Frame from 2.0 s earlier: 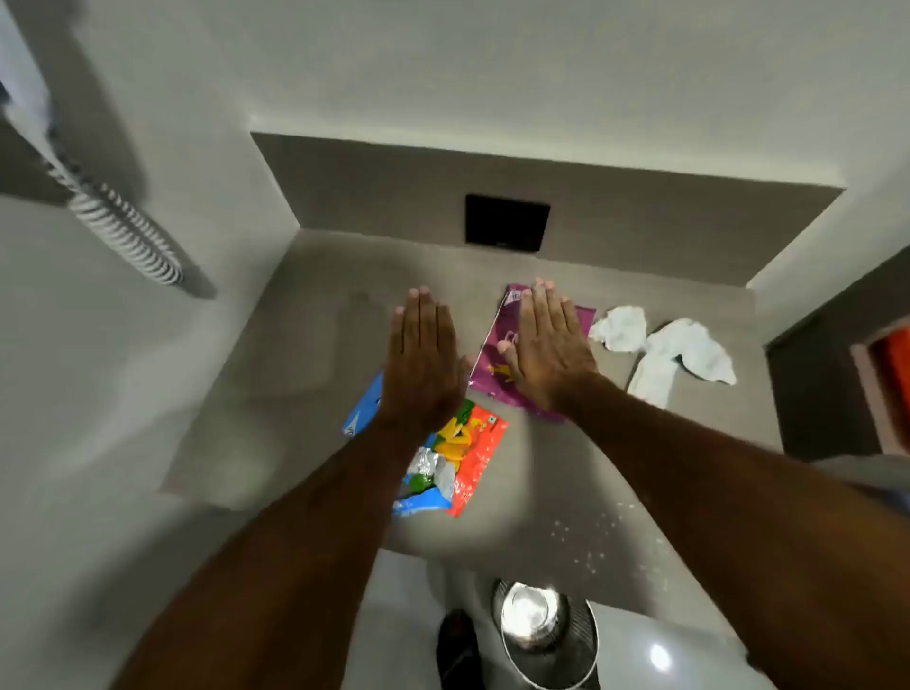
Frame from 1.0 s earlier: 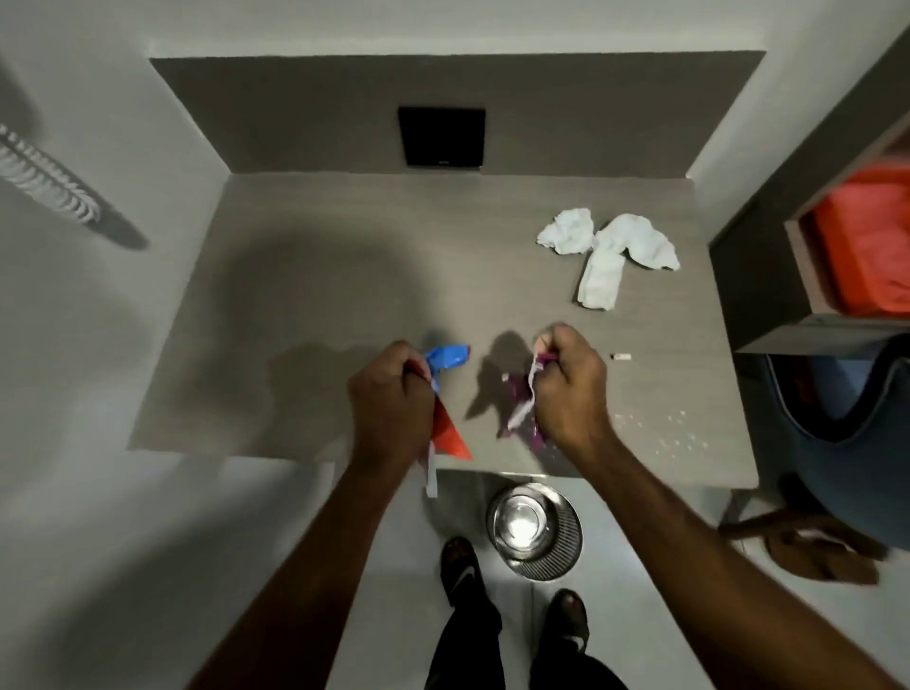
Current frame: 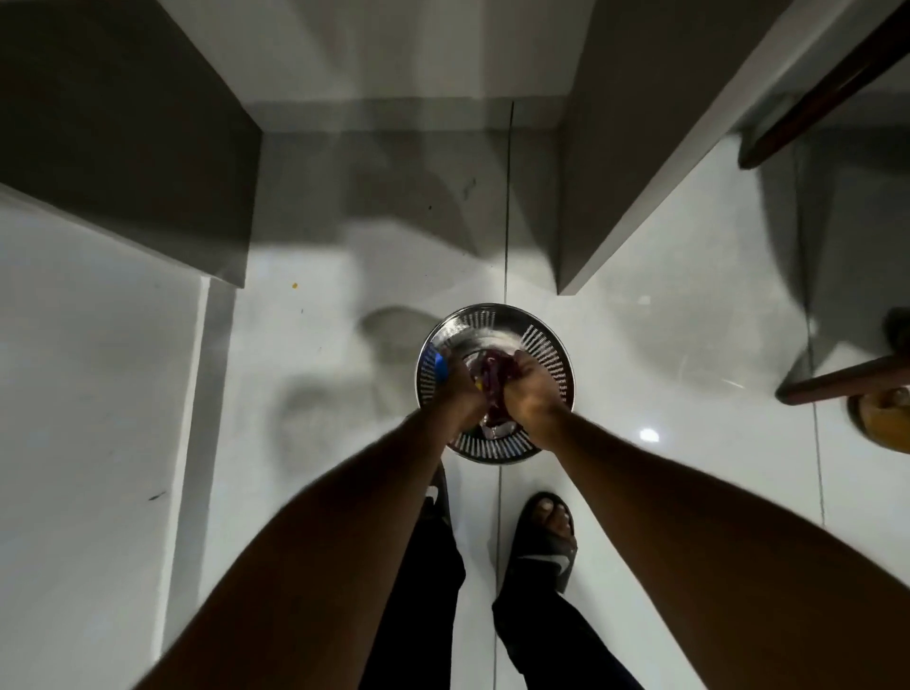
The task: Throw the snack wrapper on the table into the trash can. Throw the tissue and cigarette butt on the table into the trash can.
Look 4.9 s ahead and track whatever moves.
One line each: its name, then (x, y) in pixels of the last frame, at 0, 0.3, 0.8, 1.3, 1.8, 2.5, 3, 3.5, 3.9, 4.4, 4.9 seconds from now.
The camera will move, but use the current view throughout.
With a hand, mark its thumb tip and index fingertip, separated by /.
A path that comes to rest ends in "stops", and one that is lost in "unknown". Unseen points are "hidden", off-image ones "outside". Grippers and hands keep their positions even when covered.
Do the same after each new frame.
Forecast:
small crumpled white tissue: outside outside outside outside hidden hidden (489, 387) (483, 384) (478, 382) stops
left hand: (491, 384)/(459, 356) (481, 380)/(487, 343) unknown
right hand: (505, 378)/(505, 362) (531, 366)/(511, 340) unknown

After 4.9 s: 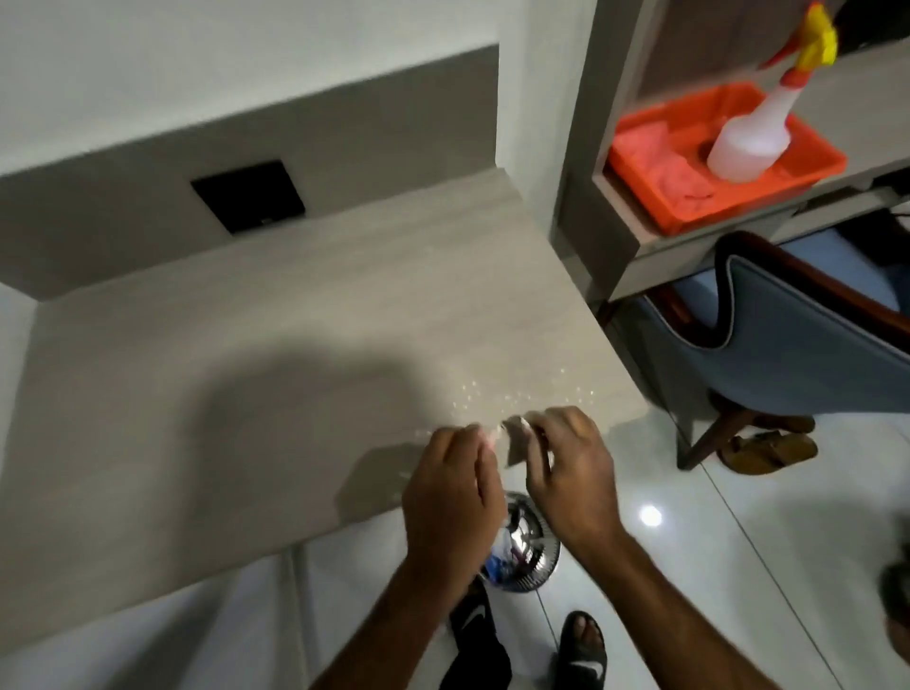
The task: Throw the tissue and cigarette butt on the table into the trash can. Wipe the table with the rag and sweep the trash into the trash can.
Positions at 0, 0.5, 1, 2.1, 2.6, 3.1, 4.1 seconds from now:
pink-orange rag: (663, 162) (663, 162) (663, 162) (663, 162) (657, 147) (659, 130) (574, 535)
left hand: (482, 447)/(487, 436) (509, 571)/(505, 573) (511, 552)/(494, 520) (611, 194)/(556, 130) (567, 224)/(518, 197) (575, 233)/(525, 213) (511, 568)/(495, 592)
right hand: (532, 431)/(528, 425) (551, 553)/(550, 553) (533, 549)/(534, 531) (695, 158)/(742, 107) (660, 163)/(655, 169) (682, 142)/(686, 132) (563, 546)/(573, 530)

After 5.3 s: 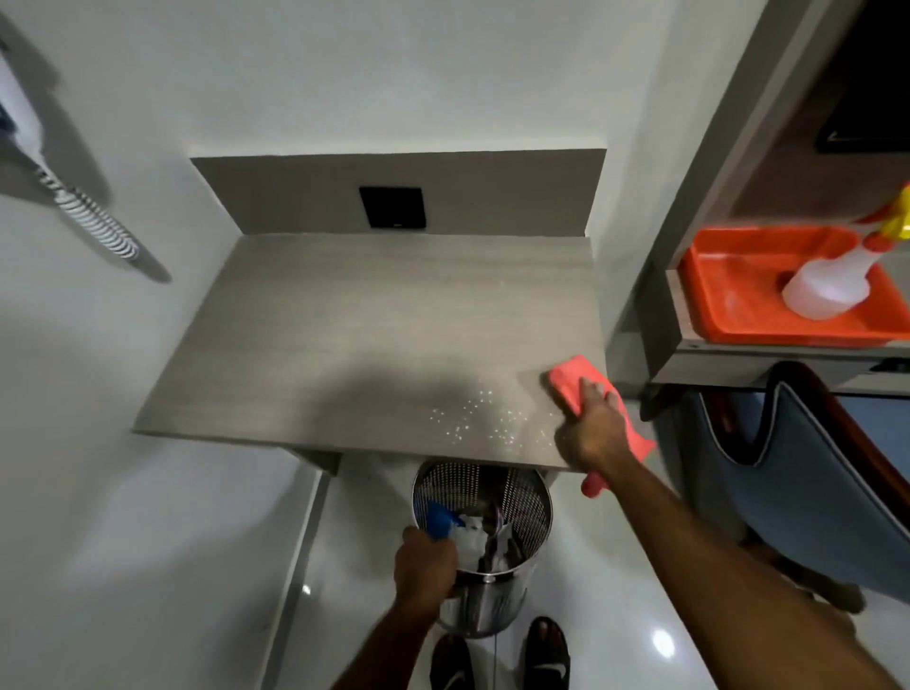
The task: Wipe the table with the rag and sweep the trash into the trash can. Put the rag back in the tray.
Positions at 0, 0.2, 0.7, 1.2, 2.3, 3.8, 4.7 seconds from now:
metal mesh trash can: (482, 534) (479, 536) (472, 534) (440, 528) (494, 568) hidden hidden
pink-orange rag: (594, 405) (559, 429) (502, 426) (474, 389) (508, 565) (733, 348) (741, 260)
left hand: (443, 550)/(429, 542) (443, 558)/(429, 550) (423, 558)/(415, 549) (393, 541)/(386, 537) (472, 578)/(464, 581) (724, 271)/(745, 251) (702, 244)/(715, 223)
right hand: (576, 427)/(590, 379) (527, 449)/(516, 402) (525, 439)/(512, 419) (457, 413)/(441, 381) (511, 570)/(515, 547) (745, 384)/(766, 371) (727, 290)/(758, 278)

